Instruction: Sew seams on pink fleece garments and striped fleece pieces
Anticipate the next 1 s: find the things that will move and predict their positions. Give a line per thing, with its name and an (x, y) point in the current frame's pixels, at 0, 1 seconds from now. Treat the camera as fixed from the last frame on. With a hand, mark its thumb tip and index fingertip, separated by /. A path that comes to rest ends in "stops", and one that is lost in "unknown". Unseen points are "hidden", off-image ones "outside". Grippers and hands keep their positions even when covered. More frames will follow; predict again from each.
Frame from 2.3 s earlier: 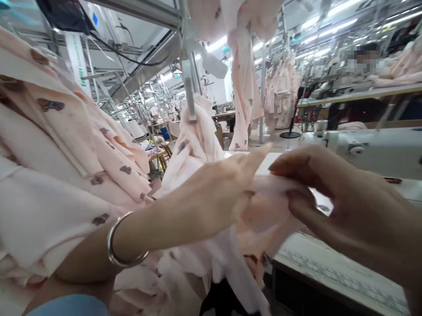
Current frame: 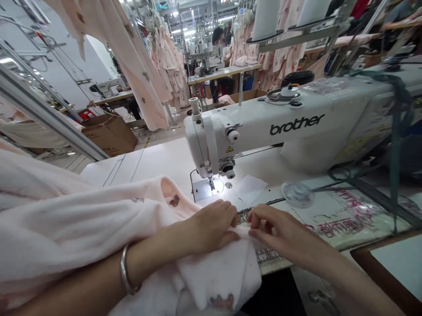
pink fleece garment with bear print: (132, 233) (147, 227)
left hand: (236, 237)/(235, 230) (240, 223)/(237, 230)
right hand: (254, 230)/(255, 234) (248, 224)/(256, 224)

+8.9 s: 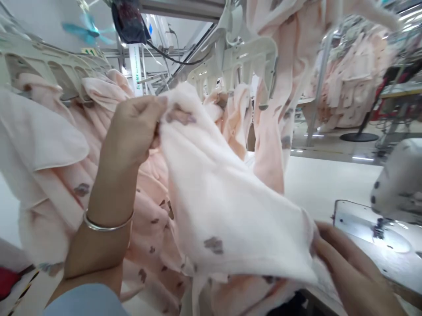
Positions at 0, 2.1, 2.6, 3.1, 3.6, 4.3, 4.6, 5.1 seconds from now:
pink fleece garment with bear print: (224, 211) (301, 181) (252, 176) (272, 184) (272, 183) (267, 180) (271, 177) (275, 182)

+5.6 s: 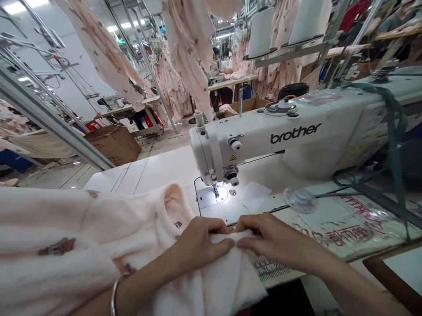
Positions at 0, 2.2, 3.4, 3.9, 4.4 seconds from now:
pink fleece garment with bear print: (122, 241) hidden (123, 230) (136, 219) (110, 230)

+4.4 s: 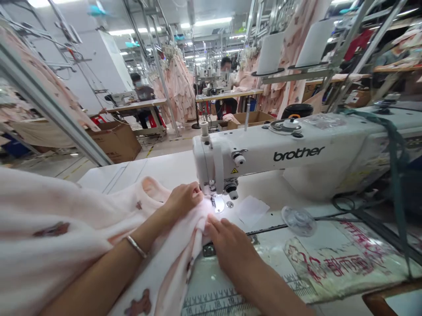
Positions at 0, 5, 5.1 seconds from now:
left hand: (196, 196)/(197, 198) (216, 295)/(223, 280) (216, 268)/(217, 265)

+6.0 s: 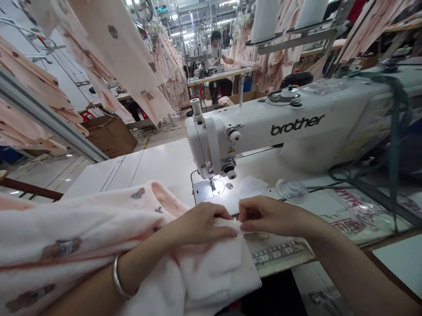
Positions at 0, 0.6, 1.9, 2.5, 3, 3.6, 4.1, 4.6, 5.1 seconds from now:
pink fleece garment with bear print: (115, 241) (122, 232) hidden hidden (121, 232) stops
left hand: (238, 233)/(232, 226) (233, 223)/(230, 228) unknown

